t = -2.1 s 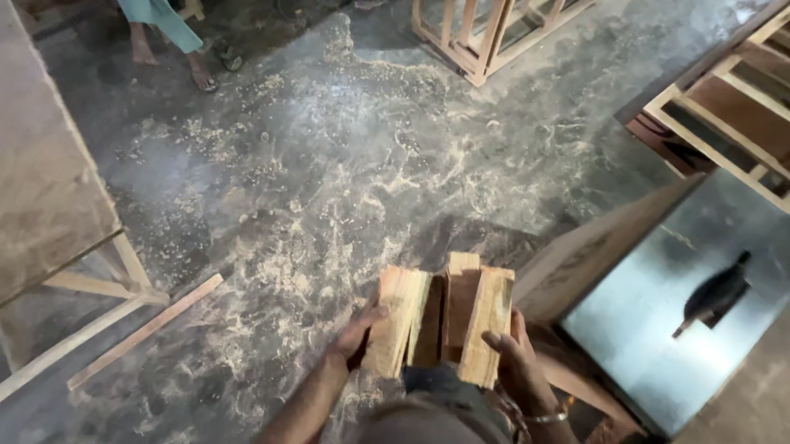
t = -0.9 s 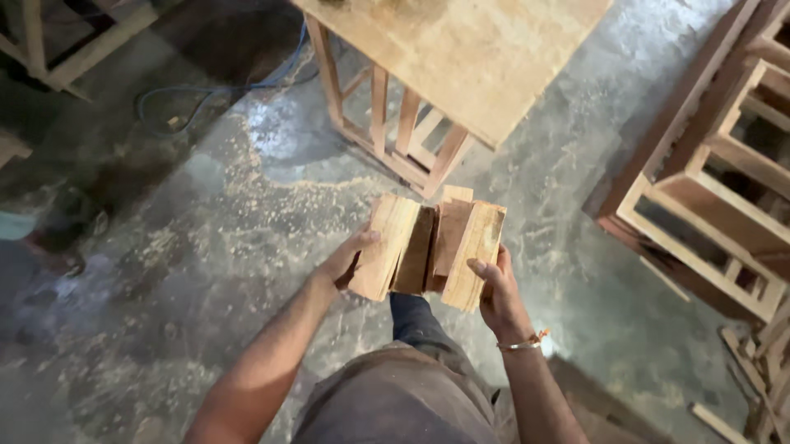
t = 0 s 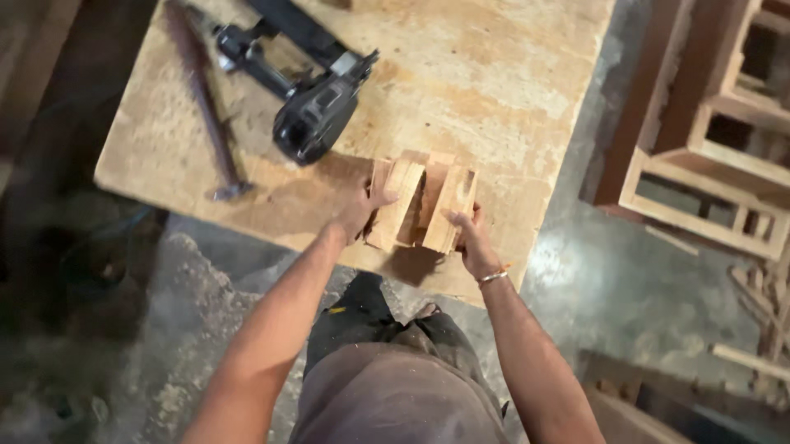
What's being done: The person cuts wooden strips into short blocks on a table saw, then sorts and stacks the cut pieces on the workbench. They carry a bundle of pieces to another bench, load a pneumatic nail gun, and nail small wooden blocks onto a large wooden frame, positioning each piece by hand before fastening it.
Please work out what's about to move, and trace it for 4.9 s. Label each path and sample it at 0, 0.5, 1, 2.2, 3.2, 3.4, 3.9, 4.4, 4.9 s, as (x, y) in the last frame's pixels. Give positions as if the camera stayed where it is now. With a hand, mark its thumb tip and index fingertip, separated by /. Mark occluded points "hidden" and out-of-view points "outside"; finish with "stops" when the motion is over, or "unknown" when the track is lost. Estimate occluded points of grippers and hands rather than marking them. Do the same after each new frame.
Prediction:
bundle of short wooden blocks: (422, 203) (416, 212) (405, 192) stops
left hand: (406, 191)/(401, 175) (407, 196)/(386, 183) (524, 348)/(529, 339) outside outside outside outside outside outside
right hand: (450, 207)/(459, 191) (441, 215)/(476, 197) (529, 362)/(538, 347) outside outside outside outside outside outside

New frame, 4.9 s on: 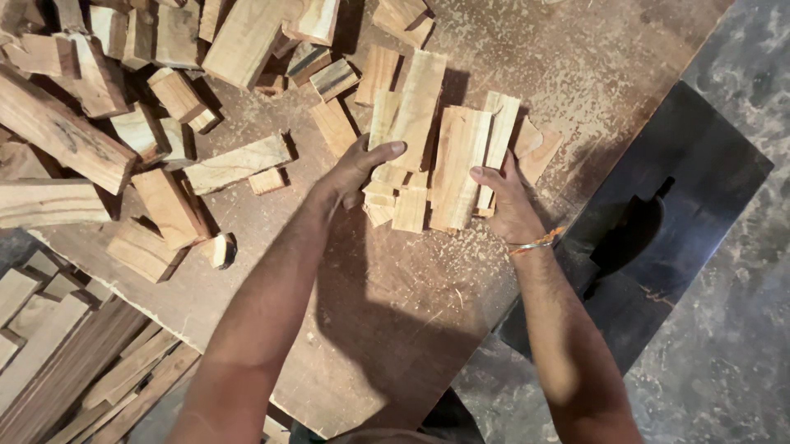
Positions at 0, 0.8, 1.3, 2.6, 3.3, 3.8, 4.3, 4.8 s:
bundle of uneven wooden blocks: (438, 146) (483, 379) outside outside outside stops
left hand: (406, 150)/(386, 132) (441, 366)/(459, 314) outside outside outside outside outside outside
right hand: (475, 173)/(484, 142) (504, 431)/(527, 377) outside outside outside outside outside outside

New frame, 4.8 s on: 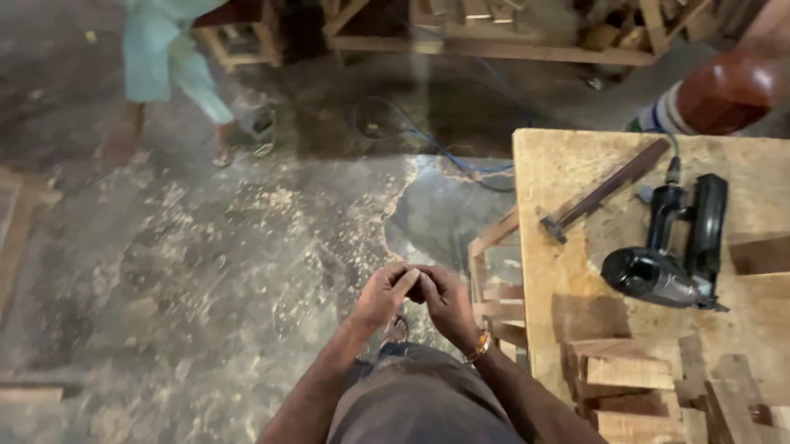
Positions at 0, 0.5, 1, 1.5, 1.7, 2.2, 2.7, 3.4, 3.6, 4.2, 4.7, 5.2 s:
left hand: (412, 274)/(420, 283) (436, 132)/(434, 142) (508, 43)/(500, 49) outside outside outside outside outside outside outside outside/(789, 206) outside
right hand: (423, 275)/(414, 269) (438, 129)/(435, 126) (508, 44)/(509, 44) outside outside outside outside outside outside outside outside outside

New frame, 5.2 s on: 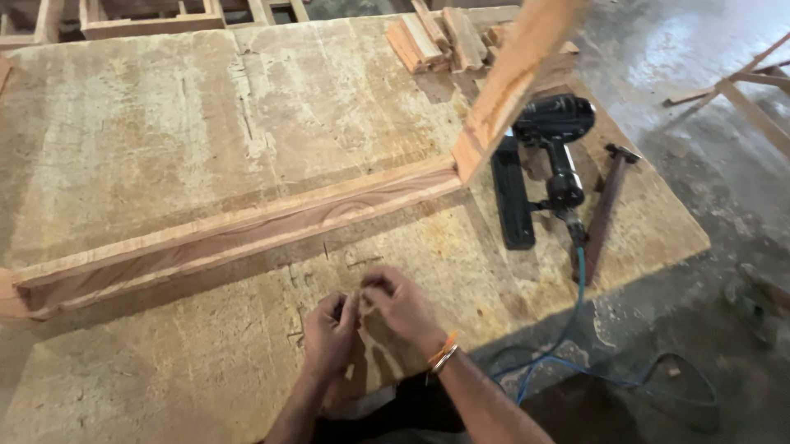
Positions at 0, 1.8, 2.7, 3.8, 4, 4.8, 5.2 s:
small handful of wooden blocks: (417, 41) (398, 42) (472, 263) (499, 248) (497, 250) (501, 253) (497, 244)
left hand: (356, 297)/(355, 309) (349, 316)/(344, 323) (362, 304)/(353, 317) (427, 341)/(422, 340) (432, 341)/(428, 340) (438, 367)/(429, 364) (435, 357)/(426, 356)
right hand: (369, 285)/(363, 273) (387, 68)/(416, 27) (470, 305)/(515, 269) (480, 286)/(535, 249) (482, 282)/(534, 248) (503, 297)/(540, 265) (497, 288)/(533, 255)

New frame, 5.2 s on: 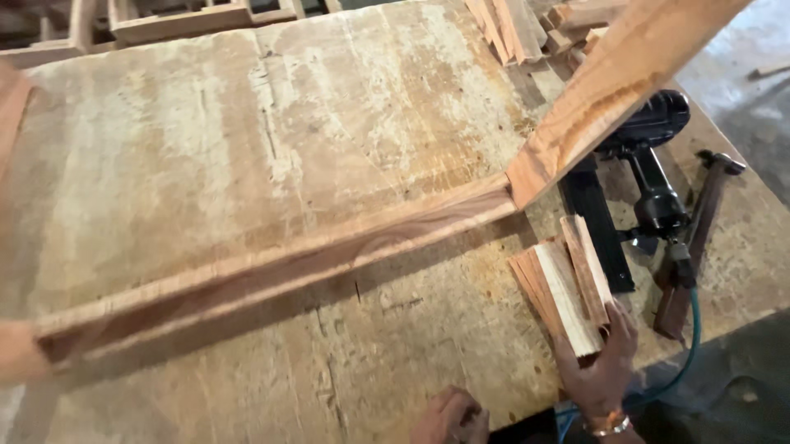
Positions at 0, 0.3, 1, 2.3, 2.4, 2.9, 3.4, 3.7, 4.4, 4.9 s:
small handful of wooden blocks: (564, 290) (561, 277) stops
black pneumatic nail gun: (623, 179) (623, 179) (623, 179) (623, 179) (623, 179) (627, 159) outside outside (438, 402) (439, 364)
silver strip of nails: (571, 137) (571, 137) (571, 137) (571, 137) (571, 137) (571, 135) (718, 159) (615, 217) (373, 355) (390, 331)
left hand: (483, 412)/(473, 411) (481, 400)/(474, 398) (480, 388)/(472, 386) (484, 394)/(474, 392) (483, 392)/(474, 392) (486, 393)/(479, 393) (487, 390)/(480, 390) (493, 403)/(485, 396) outside outside
right hand: (561, 337)/(610, 304) (553, 322)/(606, 291) (554, 314)/(610, 285) (644, 271)/(678, 259) (654, 234)/(685, 225) (620, 167)/(639, 171) outside outside (459, 350)/(459, 367) (525, 393)/(502, 398)

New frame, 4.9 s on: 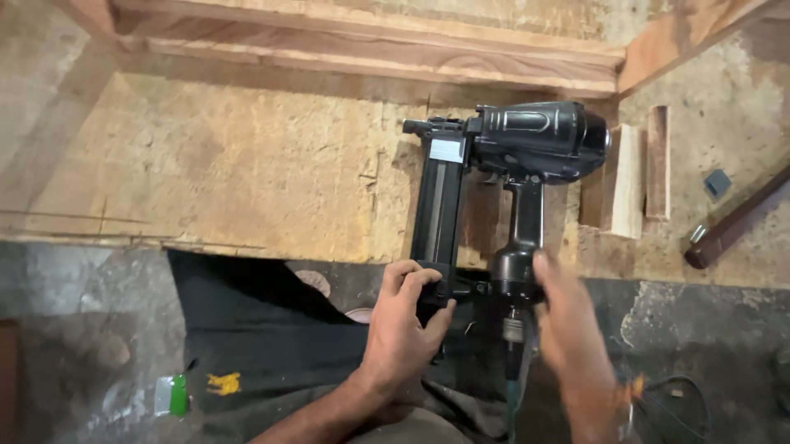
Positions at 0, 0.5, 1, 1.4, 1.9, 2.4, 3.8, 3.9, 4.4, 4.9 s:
black pneumatic nail gun: (496, 179) (498, 182) (499, 173) (502, 174) (501, 174) (503, 176) (457, 157) (457, 161) (498, 180) (489, 177)
silver strip of nails: (446, 150) (450, 154) (448, 151) (442, 160) (441, 209) (442, 233) (398, 219) (402, 219) (436, 228) (436, 239)
left hand: (451, 306)/(434, 276) (458, 309)/(441, 280) (460, 317)/(445, 278) (461, 322)/(448, 282) (459, 320)/(449, 288) (462, 319)/(451, 288) (407, 279)/(386, 250) (412, 281)/(389, 249) (447, 324)/(425, 287) (447, 329)/(425, 288)
right hand: (545, 258)/(518, 258) (524, 316)/(534, 316) (439, 200)/(450, 162) (441, 201)/(448, 159) (448, 248)/(437, 215) (462, 266)/(441, 235) (495, 203)/(493, 226) (497, 203)/(491, 228) (514, 204)/(521, 209) (451, 269)/(431, 235)

